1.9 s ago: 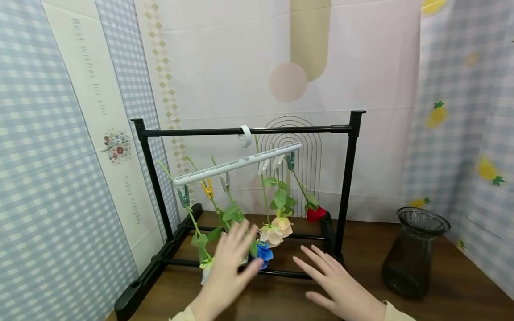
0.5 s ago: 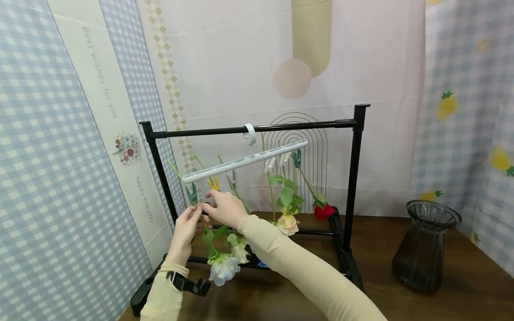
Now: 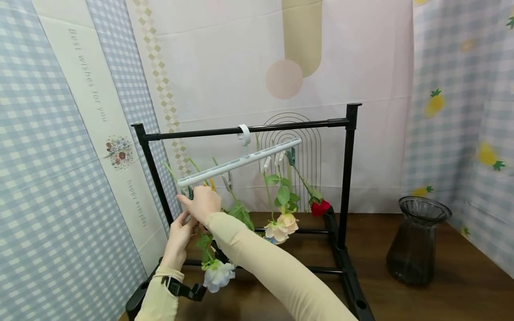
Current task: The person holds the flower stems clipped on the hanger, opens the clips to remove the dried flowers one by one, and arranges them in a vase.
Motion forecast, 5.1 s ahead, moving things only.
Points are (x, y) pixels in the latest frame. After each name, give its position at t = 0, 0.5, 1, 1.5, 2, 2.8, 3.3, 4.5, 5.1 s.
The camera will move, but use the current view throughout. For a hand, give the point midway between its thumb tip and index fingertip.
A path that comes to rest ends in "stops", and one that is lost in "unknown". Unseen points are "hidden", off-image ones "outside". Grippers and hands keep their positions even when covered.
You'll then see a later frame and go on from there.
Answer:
white and pale blue rose: (206, 247) (198, 254) (184, 257) (171, 238) (145, 237) (158, 234) (179, 235) (215, 221) (271, 180)
left hand: (200, 211) (202, 213) (191, 217) (188, 213) (192, 221) (210, 232) (230, 236) (268, 236) (320, 241)
right hand: (188, 202) (193, 201) (198, 206) (198, 200) (201, 202) (221, 270) (243, 236) (275, 239) (315, 208)

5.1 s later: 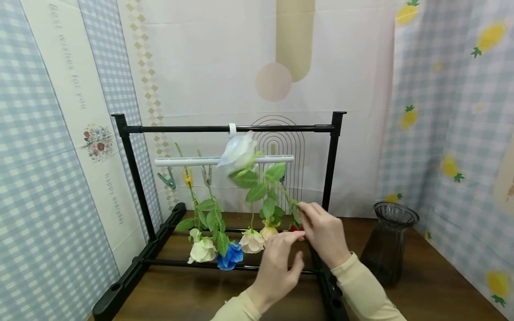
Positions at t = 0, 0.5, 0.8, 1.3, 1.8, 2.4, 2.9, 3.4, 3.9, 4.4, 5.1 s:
white and pale blue rose: (261, 180) (329, 136) (354, 131) (386, 121) (397, 140) (391, 151) (393, 151) (399, 152) (397, 153) (397, 154) (402, 156)
left hand: (305, 241) (339, 246) (350, 249) (367, 245) (373, 246) (384, 240) (386, 236) (387, 234) (386, 235) (385, 237) (378, 240)
right hand: (300, 209) (349, 179) (376, 173) (396, 166) (397, 184) (391, 193) (390, 194) (391, 195) (387, 196) (389, 197) (383, 196)

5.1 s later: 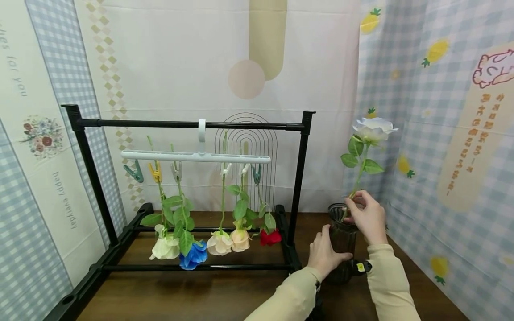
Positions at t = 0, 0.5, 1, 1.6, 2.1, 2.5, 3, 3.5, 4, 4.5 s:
white and pale blue rose: (365, 160) (370, 172) (355, 187) (340, 194) (330, 195) stops
cream rose: (164, 216) (164, 216) (164, 216) (164, 216) (164, 216) (164, 216) (164, 216) (164, 216) (167, 225) (169, 225)
left hand: (343, 239) (340, 239) (340, 239) (339, 239) (328, 242) (286, 227) (192, 187) (157, 186) (166, 188) (165, 194)
right hand: (348, 197) (347, 196) (339, 208) (339, 210) (320, 205) (277, 205) (227, 190) (184, 184) (155, 189) (159, 177)

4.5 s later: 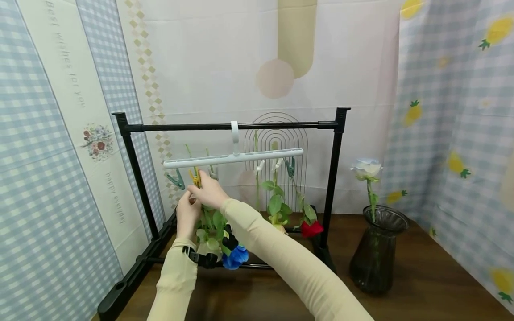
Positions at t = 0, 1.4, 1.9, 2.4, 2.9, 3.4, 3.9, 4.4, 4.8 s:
cream rose: (205, 223) (183, 222) (154, 238) (144, 235) (159, 226) (176, 222) (185, 220) (191, 222) (205, 224)
pale blue clip hanger: (234, 158) (238, 158) (242, 155) (242, 155) (244, 154) (235, 159) (222, 160) stops
left hand: (201, 193) (200, 206) (186, 214) (180, 222) (198, 219) (214, 221) (223, 223) (234, 225) (244, 227)
right hand: (196, 177) (206, 182) (212, 183) (214, 186) (211, 187) (208, 191) (214, 188) (245, 206) (259, 222)

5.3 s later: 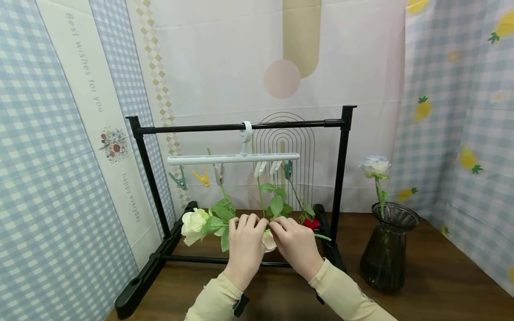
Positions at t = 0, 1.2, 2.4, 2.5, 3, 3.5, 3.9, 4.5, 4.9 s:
cream rose: (227, 224) (255, 234) (371, 131) (379, 130) (404, 146) (407, 162) (406, 173) (403, 178) (392, 199)
left hand: (264, 229) (298, 235) (363, 244) (366, 242) (373, 244) (383, 247) stops
right hand: (273, 229) (306, 234) (387, 165) (390, 168) (397, 178) (400, 193) (399, 202) (394, 208) (391, 209)

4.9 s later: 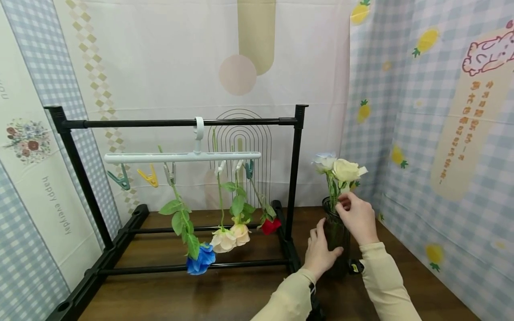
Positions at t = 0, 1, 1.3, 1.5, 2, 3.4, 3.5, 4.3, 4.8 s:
deep blue rose: (185, 221) (185, 221) (185, 221) (185, 221) (185, 221) (187, 226) (188, 226) (176, 233) (152, 236)
pale blue clip hanger: (184, 157) (184, 157) (184, 157) (184, 157) (184, 157) (192, 157) (191, 157) (204, 155) (206, 156)
right hand: (340, 200) (323, 202) (308, 202) (292, 201) (244, 193) (174, 174) (174, 175) (187, 178) (190, 177)

